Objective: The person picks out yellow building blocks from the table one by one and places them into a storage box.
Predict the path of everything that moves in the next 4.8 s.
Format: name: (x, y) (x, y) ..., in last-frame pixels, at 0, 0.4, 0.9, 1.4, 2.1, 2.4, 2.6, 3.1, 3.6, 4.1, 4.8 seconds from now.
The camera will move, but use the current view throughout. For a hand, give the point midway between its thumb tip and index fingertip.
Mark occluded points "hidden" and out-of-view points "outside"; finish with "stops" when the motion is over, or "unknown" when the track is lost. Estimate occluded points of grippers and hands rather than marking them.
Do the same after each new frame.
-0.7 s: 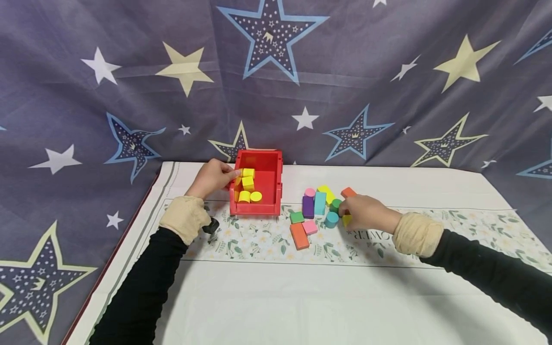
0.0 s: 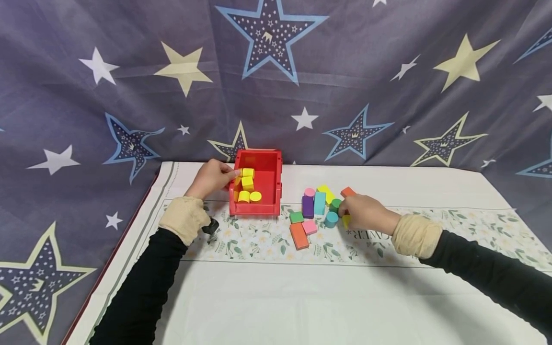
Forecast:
small yellow square block: (347, 220) (347, 221) (347, 218) (342, 203) (313, 172) (296, 168) (286, 165) (267, 163) (253, 169) (255, 177) hidden
right hand: (337, 222) (337, 222) (338, 219) (334, 205) (305, 175) (288, 171) (278, 168) (259, 164) (251, 168) (244, 168) (243, 172)

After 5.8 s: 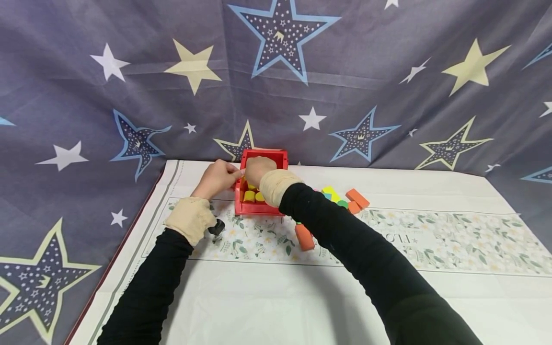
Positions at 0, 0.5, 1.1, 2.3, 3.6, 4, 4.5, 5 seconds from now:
right hand: (244, 177) (245, 179) (248, 182) (249, 183) (263, 165) (284, 159) (307, 168) (319, 180)

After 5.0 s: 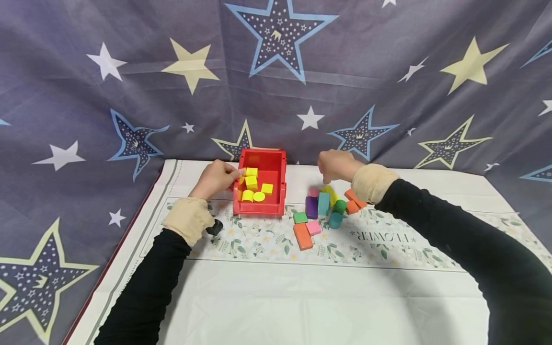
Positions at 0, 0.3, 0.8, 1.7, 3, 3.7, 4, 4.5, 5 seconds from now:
long yellow rectangular block: (331, 195) (331, 195) (331, 195) (328, 195) (328, 194) (330, 189) (327, 183) (311, 166) (294, 158)
right hand: (318, 179) (325, 187) (325, 192) (324, 195) (323, 192) (327, 187) (324, 182) (310, 167) (293, 159)

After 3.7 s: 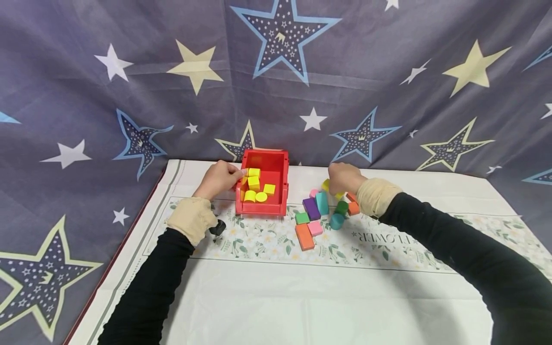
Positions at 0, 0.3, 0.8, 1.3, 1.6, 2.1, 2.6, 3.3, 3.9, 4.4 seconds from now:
long yellow rectangular block: (332, 190) (329, 184) (314, 167) (296, 158) (286, 155) (274, 157) (265, 163) hidden hidden hidden
right hand: (329, 188) (327, 183) (313, 168) (295, 160) (285, 156) (269, 156) (262, 160) (250, 162) stops

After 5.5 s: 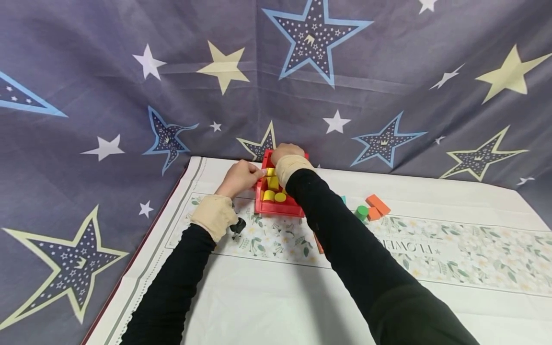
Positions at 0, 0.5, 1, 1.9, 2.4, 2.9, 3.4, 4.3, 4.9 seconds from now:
right hand: (273, 159) (273, 162) (273, 159) (273, 166) (273, 168) (272, 168) (272, 160) (285, 149) (317, 142)

